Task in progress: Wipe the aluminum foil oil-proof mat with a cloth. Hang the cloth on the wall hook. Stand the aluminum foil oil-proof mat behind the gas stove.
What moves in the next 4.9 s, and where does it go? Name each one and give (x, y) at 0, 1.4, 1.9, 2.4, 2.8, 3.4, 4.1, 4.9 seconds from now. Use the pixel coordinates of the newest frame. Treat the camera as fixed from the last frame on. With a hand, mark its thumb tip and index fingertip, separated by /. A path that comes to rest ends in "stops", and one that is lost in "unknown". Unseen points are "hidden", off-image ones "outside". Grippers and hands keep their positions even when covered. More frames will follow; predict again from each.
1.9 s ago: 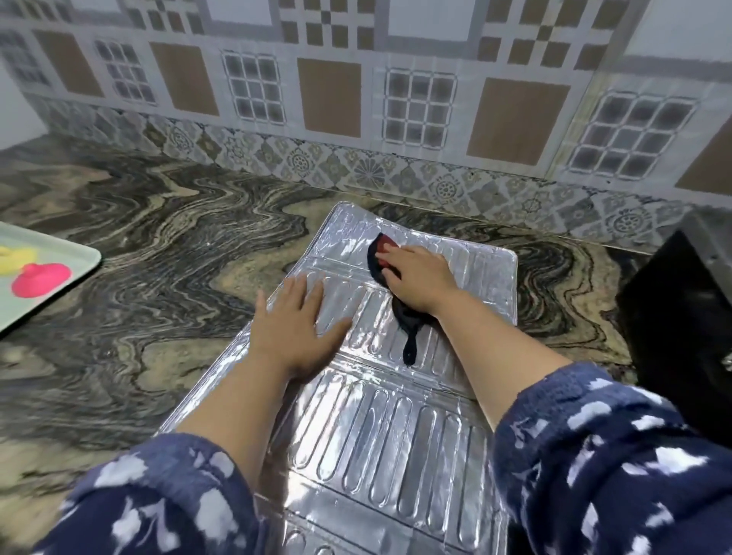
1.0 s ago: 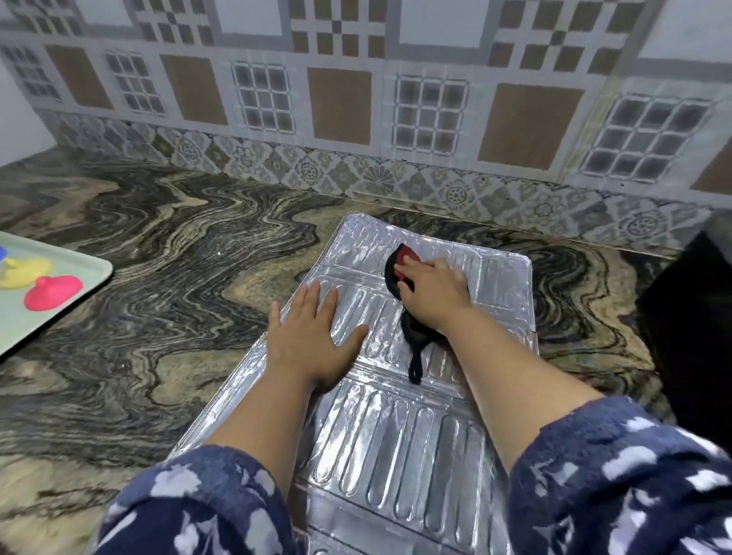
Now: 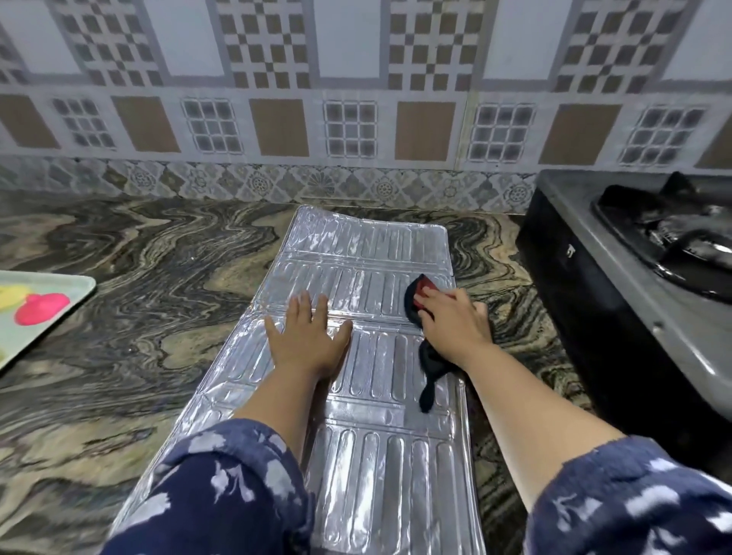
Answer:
red and black cloth: (427, 326) (547, 162) outside outside outside outside outside outside
left hand: (347, 319)/(322, 289) (517, 150)/(476, 69) outside outside outside outside (394, 292)/(388, 271) (302, 457)/(285, 422)
right hand: (422, 308)/(413, 294) (503, 131)/(487, 101) outside outside outside outside (461, 262)/(435, 236) (366, 440)/(355, 398)

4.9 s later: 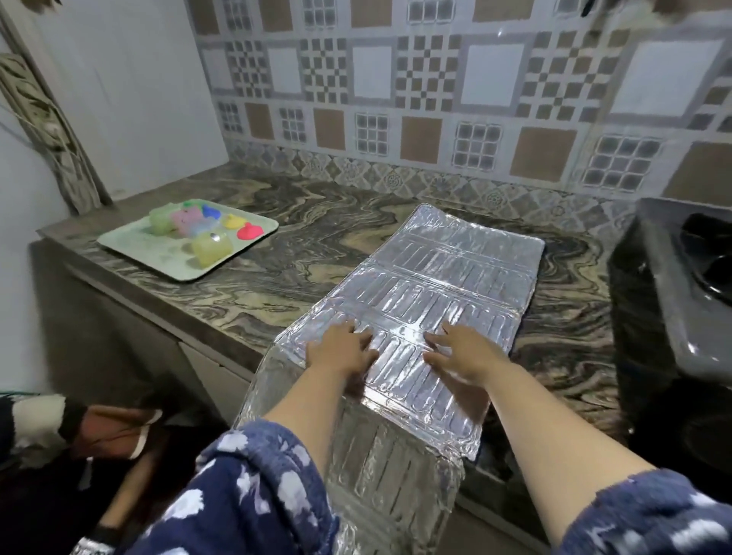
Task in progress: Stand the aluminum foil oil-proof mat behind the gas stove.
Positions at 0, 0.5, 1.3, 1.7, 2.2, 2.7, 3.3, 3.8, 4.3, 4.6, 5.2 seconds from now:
aluminum foil oil-proof mat: (400, 360) (400, 360) (402, 373) (393, 374) (362, 352) (366, 276) (387, 242) (382, 235) (387, 189) (409, 189) (435, 179)
left hand: (378, 349)/(372, 330) (344, 334)/(321, 305) (299, 347)/(276, 327) (285, 359)/(254, 318) (241, 278)/(241, 240) (230, 178)/(234, 138) (228, 128)/(266, 97) (203, 132)/(235, 97) (249, 94)/(252, 90) (298, 105)/(307, 87) (312, 103)/(331, 75)
right hand: (421, 353)/(422, 331) (409, 343)/(420, 327) (320, 313)/(312, 305) (324, 305)/(313, 297) (363, 243)/(352, 243) (399, 150)/(375, 159) (409, 124)/(393, 114) (377, 131)/(347, 114) (397, 82)/(358, 73) (411, 106)/(383, 90) (533, 93)/(494, 81)

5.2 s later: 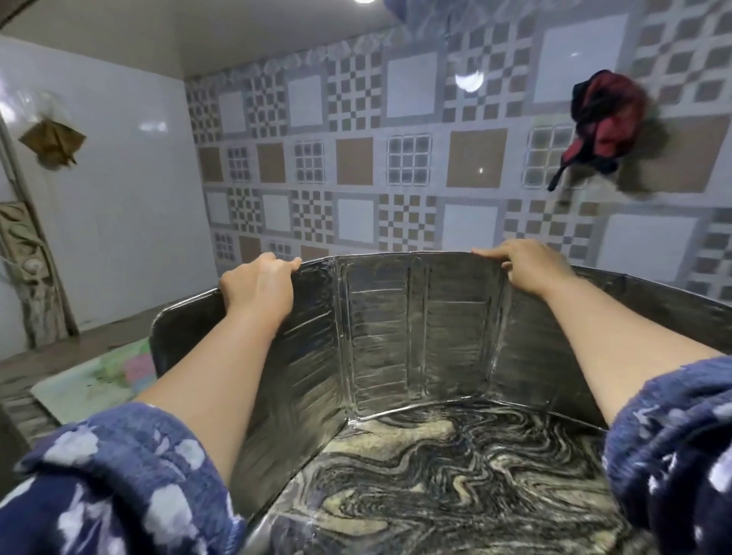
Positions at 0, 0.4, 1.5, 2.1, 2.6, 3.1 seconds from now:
aluminum foil oil-proof mat: (417, 330) (436, 300) (716, 303) outside outside outside
left hand: (271, 273)/(296, 244) (301, 249)/(323, 222) (557, 218)/(538, 227) (634, 268)/(642, 265) (664, 274)/(653, 271) (675, 299)/(664, 279)
right hand: (511, 261)/(469, 248) (550, 241)/(504, 225) outside outside outside outside

